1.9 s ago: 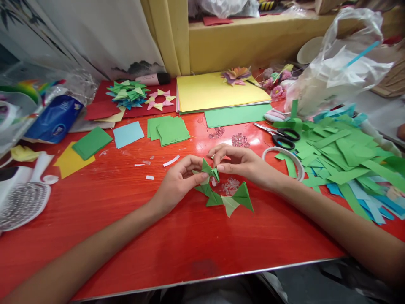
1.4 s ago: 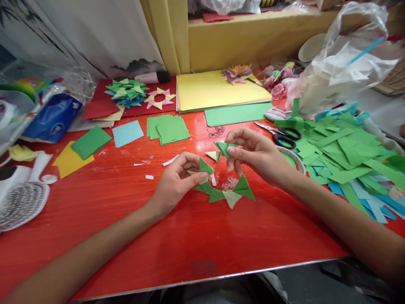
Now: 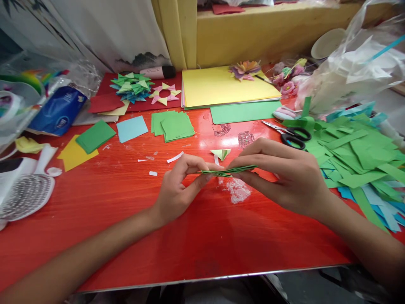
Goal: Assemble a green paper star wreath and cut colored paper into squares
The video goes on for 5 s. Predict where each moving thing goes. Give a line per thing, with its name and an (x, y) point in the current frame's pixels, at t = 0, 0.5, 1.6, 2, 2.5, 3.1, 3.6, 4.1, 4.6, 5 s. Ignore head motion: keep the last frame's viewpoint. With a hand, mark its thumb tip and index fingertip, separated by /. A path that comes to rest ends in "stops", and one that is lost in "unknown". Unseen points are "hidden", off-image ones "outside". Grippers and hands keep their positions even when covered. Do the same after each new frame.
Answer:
green paper star wreath: (215, 172) (215, 173) (219, 176) (226, 192) (223, 193) (222, 197) (223, 189) (222, 185) (221, 183) (219, 181)
dark green folded paper unit: (239, 169) (238, 168) (235, 169) (233, 165) (224, 170) (223, 169) (218, 166) (214, 161) stops
light green folded paper unit: (220, 154) (220, 154) (220, 154) (220, 154) (220, 154) (220, 154) (220, 154) (233, 143) (230, 154) (237, 152)
left hand: (211, 177)/(205, 173) (211, 177)/(206, 172) (212, 182)/(211, 173) (215, 181)/(212, 170) (215, 172)/(217, 159) (217, 176)/(220, 163) (215, 171)/(212, 175) (212, 166)/(208, 169) (212, 167)/(205, 160) (211, 168)/(205, 162)
right hand: (240, 171)/(228, 172) (240, 170)/(228, 171) (236, 173)/(229, 177) (229, 177)/(242, 184) (224, 168)/(240, 181) (220, 173)/(220, 184) (235, 147)/(231, 151) (233, 143)/(231, 147) (229, 158)/(223, 147) (231, 157)/(227, 153)

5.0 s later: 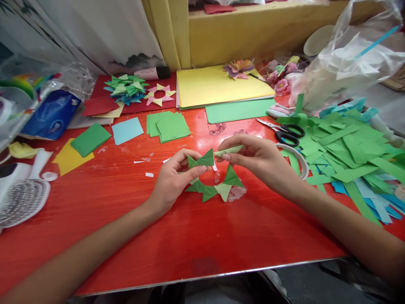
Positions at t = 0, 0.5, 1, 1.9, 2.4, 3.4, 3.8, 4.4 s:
green paper star wreath: (214, 180) (219, 169) (209, 168) (207, 167) (206, 167) (205, 167) (205, 167) (207, 169)
dark green folded paper unit: (207, 159) (213, 175) (207, 172) stops
light green folded paper unit: (228, 151) (237, 154) (233, 166) (232, 166) (223, 168) (217, 170) (218, 170) (221, 170)
left hand: (206, 167)/(200, 162) (207, 172)/(210, 170) (202, 168)/(204, 167) stops
right hand: (224, 156)/(220, 152) (232, 158)/(224, 154) (236, 170)/(221, 173) (236, 164)/(226, 168) (237, 170)/(222, 176) (242, 185)/(224, 183) (240, 186)/(225, 188) (234, 171)/(220, 177)

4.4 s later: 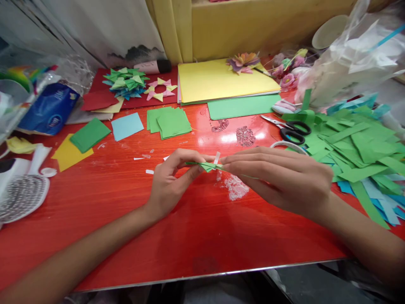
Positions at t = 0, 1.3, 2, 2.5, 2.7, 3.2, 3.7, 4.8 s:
green paper star wreath: (210, 166) (223, 189) (222, 187) (222, 188) (218, 165) (213, 159) (220, 165) (218, 170)
dark green folded paper unit: (208, 167) (211, 164) (211, 163) (210, 163) (196, 150) (190, 148) hidden hidden
light green folded paper unit: (224, 168) (228, 164) (225, 162) (224, 162) (211, 142) (204, 138) (200, 163) (199, 167)
left hand: (206, 168)/(204, 163) (212, 172)/(213, 179) (213, 167)/(214, 173) (214, 169)/(214, 175) (200, 154)/(202, 159) (193, 152)/(195, 153) (205, 169)/(208, 165) (204, 173)/(208, 167)
right hand: (238, 169)/(224, 176) (221, 166)/(219, 169) (219, 163)/(221, 168) (218, 163)/(219, 168) (243, 131)/(227, 146) (231, 155)/(225, 152) (236, 166)/(220, 167) (238, 171)/(216, 172)

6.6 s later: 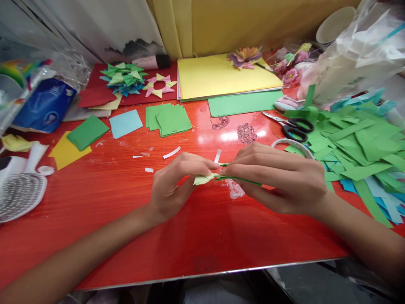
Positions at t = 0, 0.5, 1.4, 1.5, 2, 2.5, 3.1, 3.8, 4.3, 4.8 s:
green paper star wreath: (219, 177) (217, 178) (223, 167) stops
light green folded paper unit: (202, 179) (203, 178) (206, 165) stops
left hand: (207, 180)/(213, 178) (206, 180)/(214, 166) (205, 172)/(212, 168) (205, 171)/(213, 169) (204, 173)/(213, 171) (205, 173)/(213, 173) (207, 176)/(211, 175) (207, 176)/(211, 173) (207, 174)/(209, 171) (204, 174)/(209, 170)
right hand: (241, 177)/(222, 179) (239, 182)/(220, 182) (232, 168)/(221, 169) (231, 167)/(220, 168) (226, 173)/(222, 174) stops

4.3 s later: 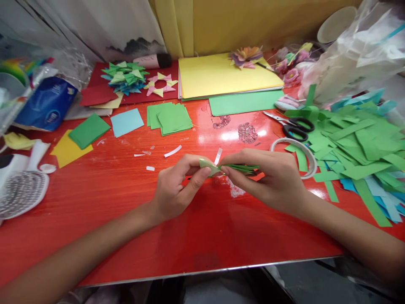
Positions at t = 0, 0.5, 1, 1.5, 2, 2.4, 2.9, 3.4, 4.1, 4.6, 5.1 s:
green paper star wreath: (224, 168) (225, 168) (228, 175) (222, 180) (220, 179) (220, 179) (219, 178) (219, 178) (229, 178) stops
light green folded paper unit: (207, 165) (206, 164) (207, 172) (211, 185) (211, 184) (212, 183) (211, 182) (211, 181) (211, 179) (211, 177) (210, 175)
left hand: (208, 172)/(211, 169) (206, 172)/(210, 168) (209, 178)/(212, 170) (208, 188)/(222, 192) (206, 187)/(217, 194) (206, 188)/(217, 193) (206, 186)/(219, 190) (206, 185)/(220, 186) (207, 183)/(219, 183) (208, 183)/(216, 180) (210, 180)/(214, 176)
right hand: (227, 170)/(222, 172) (226, 169)/(221, 171) (228, 177)/(222, 173) (233, 184)/(223, 185) (235, 185)/(226, 185) (235, 182)/(227, 182) (228, 178)/(225, 176) (229, 178)/(223, 174) (229, 178)/(223, 175) (229, 177)/(225, 178) (230, 175)/(223, 174)

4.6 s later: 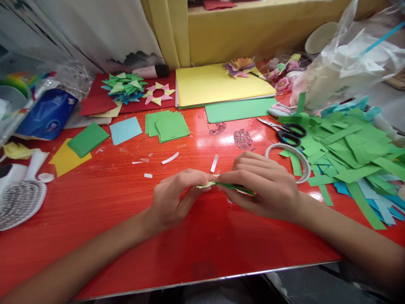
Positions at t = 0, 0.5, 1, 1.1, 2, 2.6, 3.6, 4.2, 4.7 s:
green paper star wreath: (223, 185) (221, 183) (221, 183) (221, 183) (219, 185) (221, 182) (202, 154) (217, 185) (217, 186)
light green folded paper unit: (206, 184) (205, 183) (206, 183) (206, 183) (207, 183) (205, 164) hidden hidden hidden
left hand: (204, 190)/(211, 187) (205, 187)/(209, 183) (206, 187)/(210, 183) (206, 187)/(209, 184) (204, 188)/(209, 181) (209, 169)/(203, 147) (182, 150)/(177, 150) (203, 166)/(207, 165) (209, 173)/(207, 167)
right hand: (223, 184)/(220, 185) (225, 182)/(218, 181) (222, 183)/(219, 183) (221, 183)/(220, 185) (225, 186)/(219, 184) (221, 164)/(214, 162) (220, 166)/(218, 169) (224, 168)/(220, 174) (221, 169)/(218, 175)

